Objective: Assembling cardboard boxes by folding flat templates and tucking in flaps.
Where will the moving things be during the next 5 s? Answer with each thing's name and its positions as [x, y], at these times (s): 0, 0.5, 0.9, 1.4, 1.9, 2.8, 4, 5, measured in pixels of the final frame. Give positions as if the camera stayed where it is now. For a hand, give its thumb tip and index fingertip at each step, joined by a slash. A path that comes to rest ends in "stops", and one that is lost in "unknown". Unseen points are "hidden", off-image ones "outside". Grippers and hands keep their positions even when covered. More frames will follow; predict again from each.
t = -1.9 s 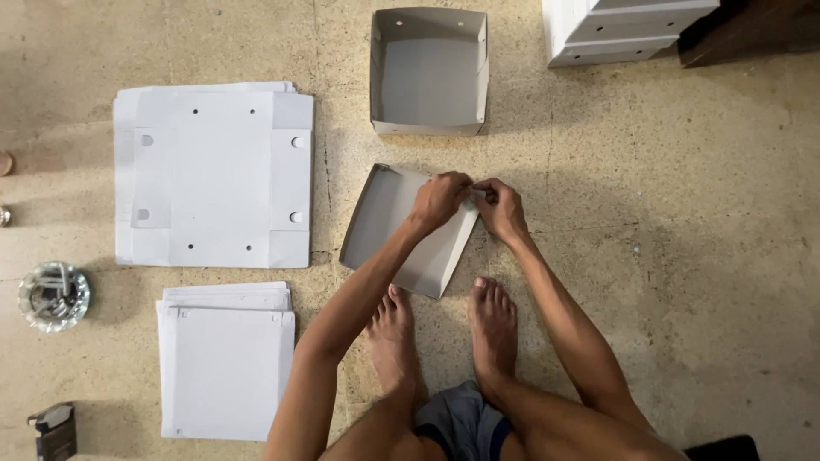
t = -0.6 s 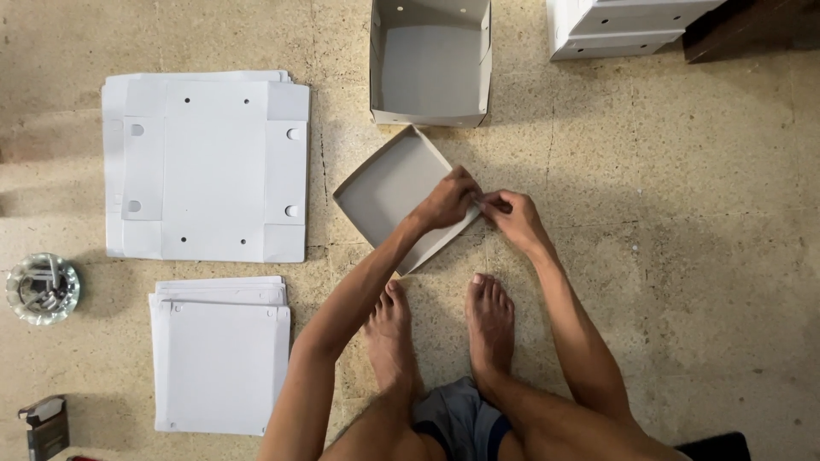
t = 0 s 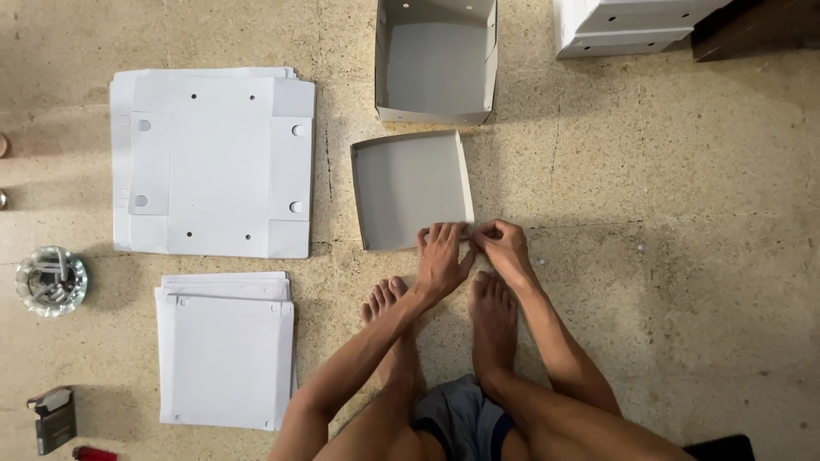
shallow white cardboard box lid: [411, 191] [409, 186] [399, 187] [396, 185] [394, 185] [389, 185] [384, 183] [380, 183]
left hand: [471, 252]/[465, 230] [461, 240]/[455, 242] [449, 238]/[445, 237] [443, 237]/[443, 235] [445, 240]/[444, 239] [438, 236]/[438, 236] [431, 232]/[432, 232] [430, 230]/[433, 227]
right hand: [472, 234]/[472, 236] [463, 234]/[462, 237] [459, 235]/[456, 240] [452, 234]/[449, 239] [452, 231]/[449, 237] [444, 231]/[444, 237] [434, 227]/[434, 231] [429, 223]/[429, 229]

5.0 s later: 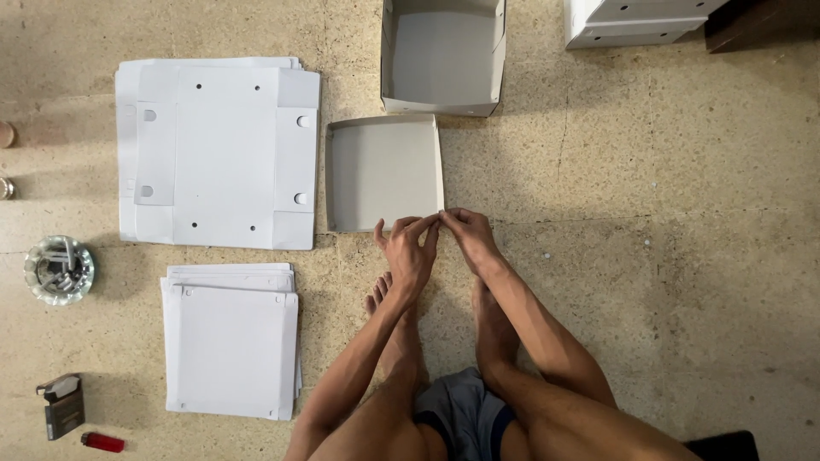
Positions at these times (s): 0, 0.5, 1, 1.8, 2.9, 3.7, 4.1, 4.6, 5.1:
shallow white cardboard box lid: [384, 173] [387, 180] [390, 190] [408, 199] [438, 190] [440, 183] [442, 179] [447, 179] [432, 188]
left hand: [435, 222]/[438, 218] [434, 230]/[442, 224] [447, 235]/[449, 227] [372, 233]/[352, 235] [401, 254]/[389, 233] [391, 239]/[395, 231] [392, 233]/[388, 229] [380, 216]/[391, 194] [392, 232]/[375, 203]
right hand: [434, 214]/[434, 220] [446, 221]/[445, 226] [454, 232]/[453, 234] [463, 242]/[471, 253] [487, 247]/[496, 222] [489, 243]/[488, 228] [496, 239]/[492, 233] [483, 237]/[477, 240] [411, 264]/[411, 256]

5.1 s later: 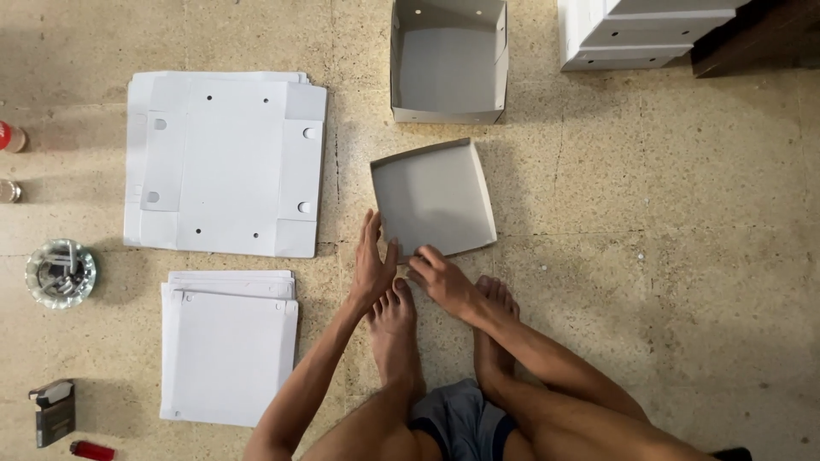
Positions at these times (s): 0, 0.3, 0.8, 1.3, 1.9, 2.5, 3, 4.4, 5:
left hand: [393, 241]/[377, 212] [399, 268]/[392, 238] [398, 254]/[397, 254] [395, 252]/[396, 253] [394, 244]/[395, 245] [378, 243]/[363, 226] [382, 251]/[377, 250] [390, 242]/[365, 227] [404, 251]/[408, 247]
right hand: [410, 273]/[411, 266] [480, 250]/[484, 228] [490, 250]/[487, 245] [484, 248]/[482, 246] [481, 252]/[481, 251] [476, 257]/[480, 228] [481, 244]/[493, 262] [507, 206]/[504, 166] [499, 246]/[497, 243]

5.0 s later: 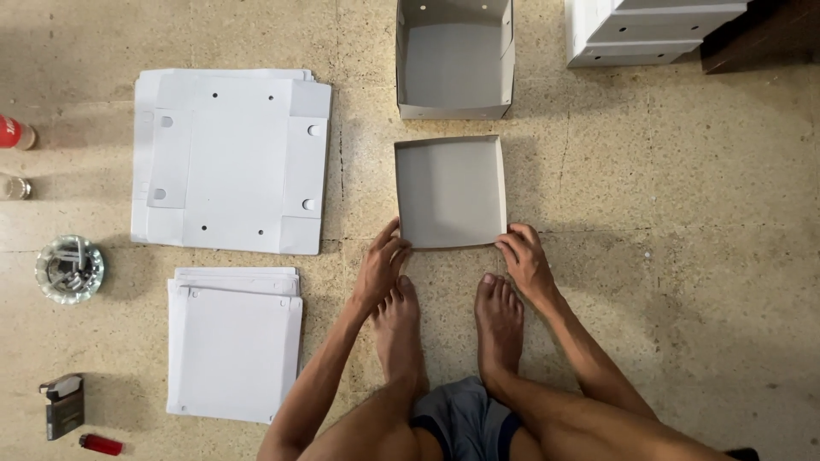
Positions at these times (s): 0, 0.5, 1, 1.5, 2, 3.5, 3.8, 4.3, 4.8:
shallow white cardboard box lid: [450, 192] [452, 191] [492, 197] [579, 181] [642, 150] [458, 140] [461, 139] [466, 138] [471, 138]
deep cardboard box base with holes: [455, 56] [455, 56] [455, 56] [456, 54] [457, 152] hidden [461, 144] hidden hidden
left hand: [406, 250]/[410, 245] [406, 244]/[409, 245] [434, 241]/[423, 209] [451, 125]/[464, 118] [484, 222]/[478, 190] [421, 151]/[397, 134] [419, 139]/[401, 129] [424, 185]/[409, 170] [419, 176]/[406, 164]
right hand: [501, 245]/[499, 241] [501, 243]/[502, 241] [527, 236]/[536, 221] [609, 245]/[620, 227] [648, 242]/[686, 202] [515, 162]/[527, 145] [513, 169]/[530, 144] [510, 203]/[520, 176] [515, 202]/[520, 182]

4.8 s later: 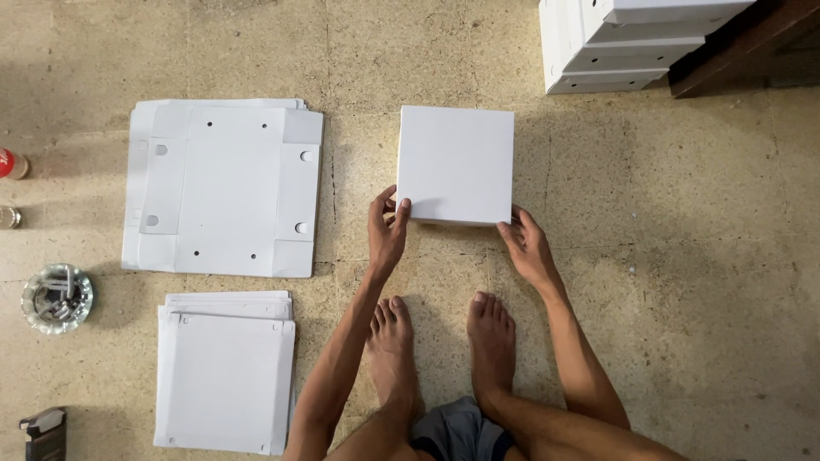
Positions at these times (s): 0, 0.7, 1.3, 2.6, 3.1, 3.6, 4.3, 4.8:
shallow white cardboard box lid: [455, 164] [451, 163] [450, 166] [467, 239] [466, 244] [465, 248] [463, 232] [462, 228]
left hand: [407, 200]/[394, 189] [403, 207]/[396, 203] [405, 211]/[399, 199] [423, 188]/[414, 174] [422, 221]/[400, 198] [430, 301]/[412, 302] [420, 284]/[418, 266] [415, 274]/[414, 273]
right hand: [498, 223]/[503, 205] [492, 221]/[503, 202] [489, 226]/[503, 203] [505, 191]/[516, 184] [515, 215]/[526, 201] [518, 279]/[521, 264] [501, 274]/[518, 255] [500, 269]/[513, 252]

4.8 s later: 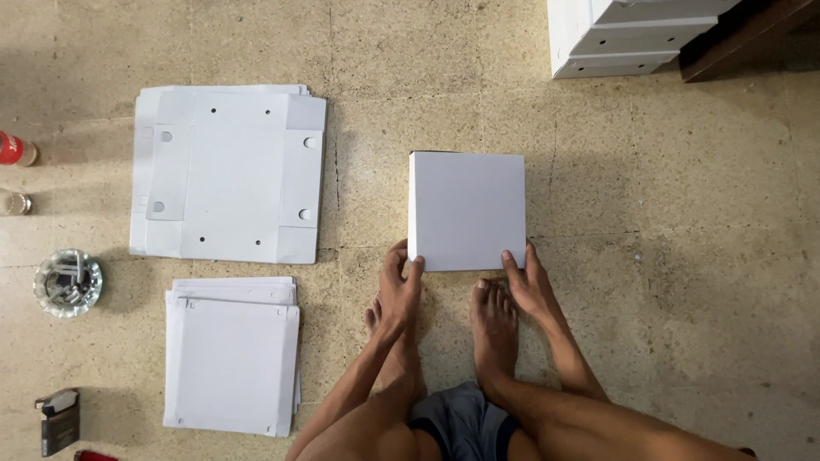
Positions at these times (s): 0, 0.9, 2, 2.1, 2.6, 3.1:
shallow white cardboard box lid: [468, 211] [464, 203] [505, 163] [531, 131] outside outside
left hand: [420, 257]/[419, 257] [421, 180]/[397, 155] [460, 202]/[431, 177] [483, 170]/[449, 142] outside outside
right hand: [505, 253]/[519, 237] [514, 220]/[530, 199] [583, 209]/[576, 187] [607, 182]/[603, 160] outside outside

